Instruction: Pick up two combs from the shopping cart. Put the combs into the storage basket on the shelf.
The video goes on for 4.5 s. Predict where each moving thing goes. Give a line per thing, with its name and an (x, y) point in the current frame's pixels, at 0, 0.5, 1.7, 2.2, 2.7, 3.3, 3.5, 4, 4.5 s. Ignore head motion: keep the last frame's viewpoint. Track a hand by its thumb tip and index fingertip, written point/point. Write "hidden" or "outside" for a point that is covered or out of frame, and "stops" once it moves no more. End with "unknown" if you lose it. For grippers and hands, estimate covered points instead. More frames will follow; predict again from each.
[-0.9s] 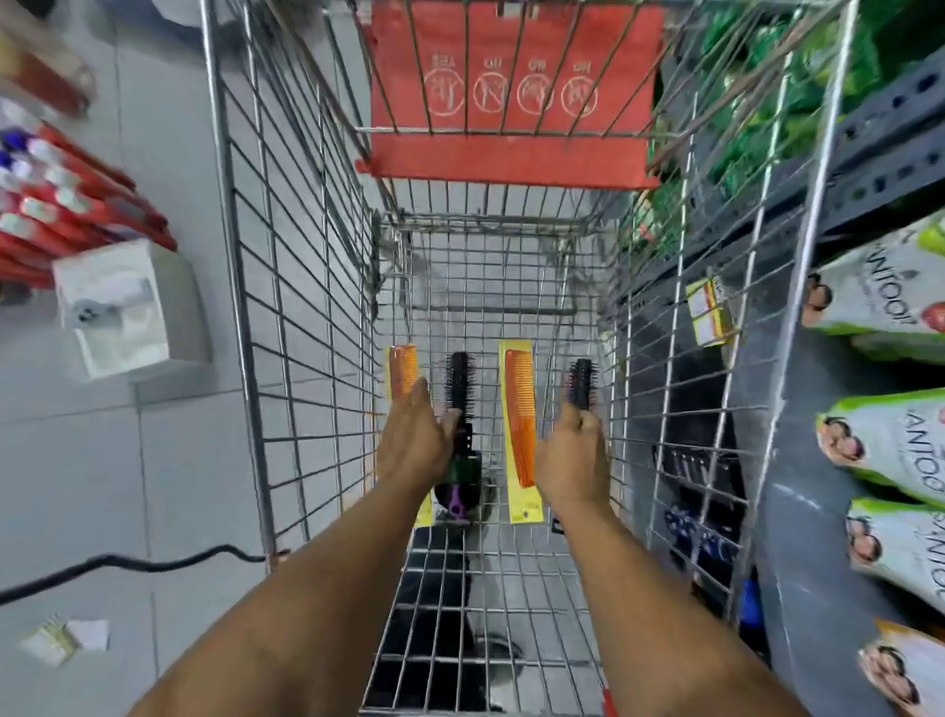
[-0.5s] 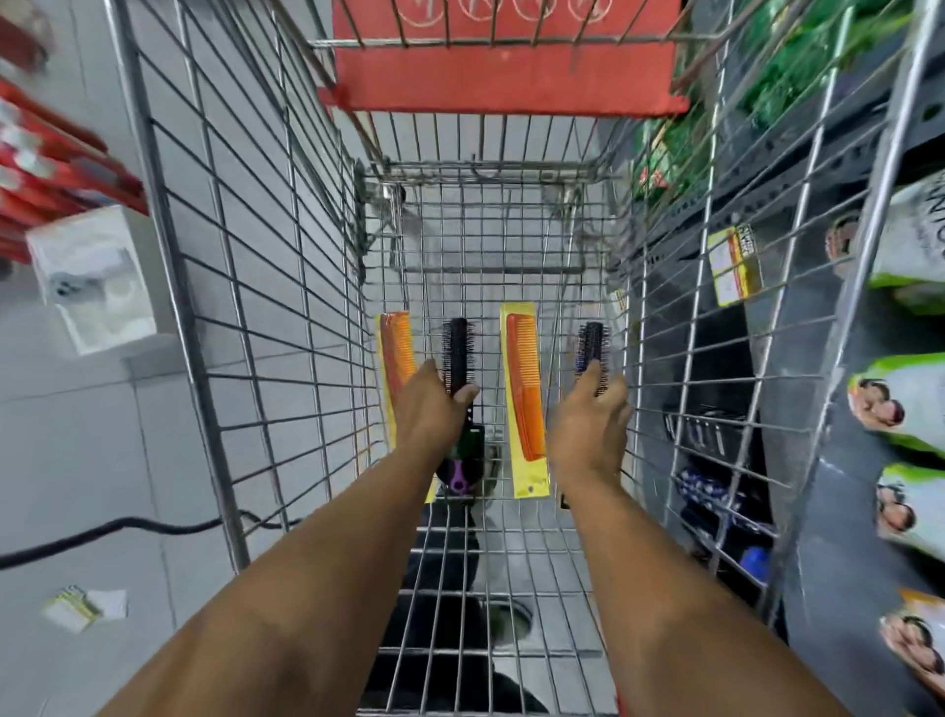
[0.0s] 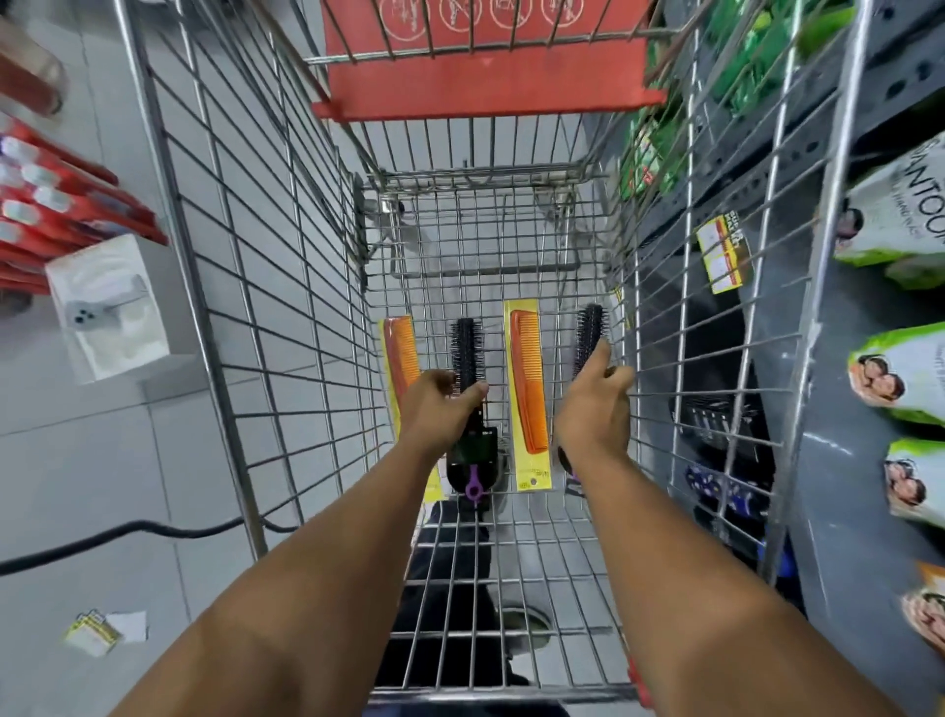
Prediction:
black round hairbrush with purple handle: (470, 411) (467, 402) hidden hidden hidden outside outside hidden hidden
black round hairbrush with purple handle: (582, 392) (579, 406) hidden hidden hidden outside outside hidden hidden
left hand: (489, 379)/(451, 375) (492, 351)/(458, 363) unknown

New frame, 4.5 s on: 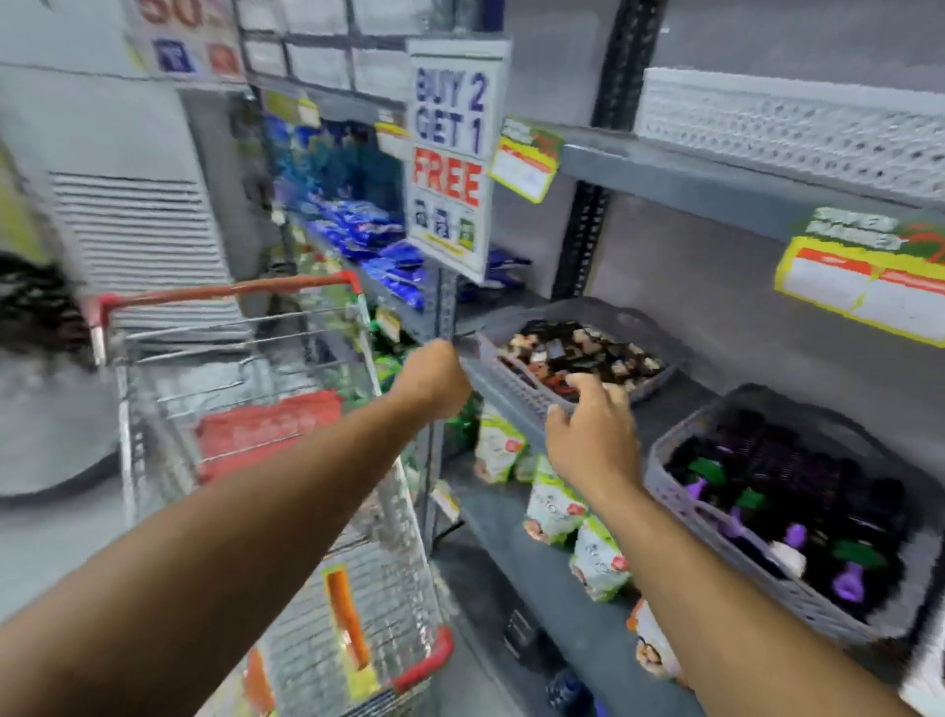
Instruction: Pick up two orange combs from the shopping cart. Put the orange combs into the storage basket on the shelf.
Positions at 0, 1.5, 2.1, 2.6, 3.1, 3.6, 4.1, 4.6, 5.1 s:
orange comb on yellow card: (257, 684) (257, 684) (247, 694) (258, 692) (262, 612) (309, 533) (433, 475) (615, 491) (850, 571)
orange comb on yellow card: (350, 630) (350, 630) (340, 632) (339, 622) (340, 565) (376, 514) (510, 482) (717, 527) outside
left hand: (456, 369)/(452, 372) (249, 652)/(241, 624) (245, 676)/(222, 652) (254, 655)/(251, 668) (265, 583)/(261, 589) (314, 504)/(315, 511) (446, 447)/(448, 454) (651, 456)/(655, 474) (853, 548)/(894, 555)
right hand: (556, 403)/(568, 377) (332, 605)/(346, 582) (335, 637)/(355, 603) (341, 615)/(339, 624) (346, 552)/(339, 564) (382, 501)/(383, 521) (516, 462)/(500, 473) (727, 492)/(712, 487) outside

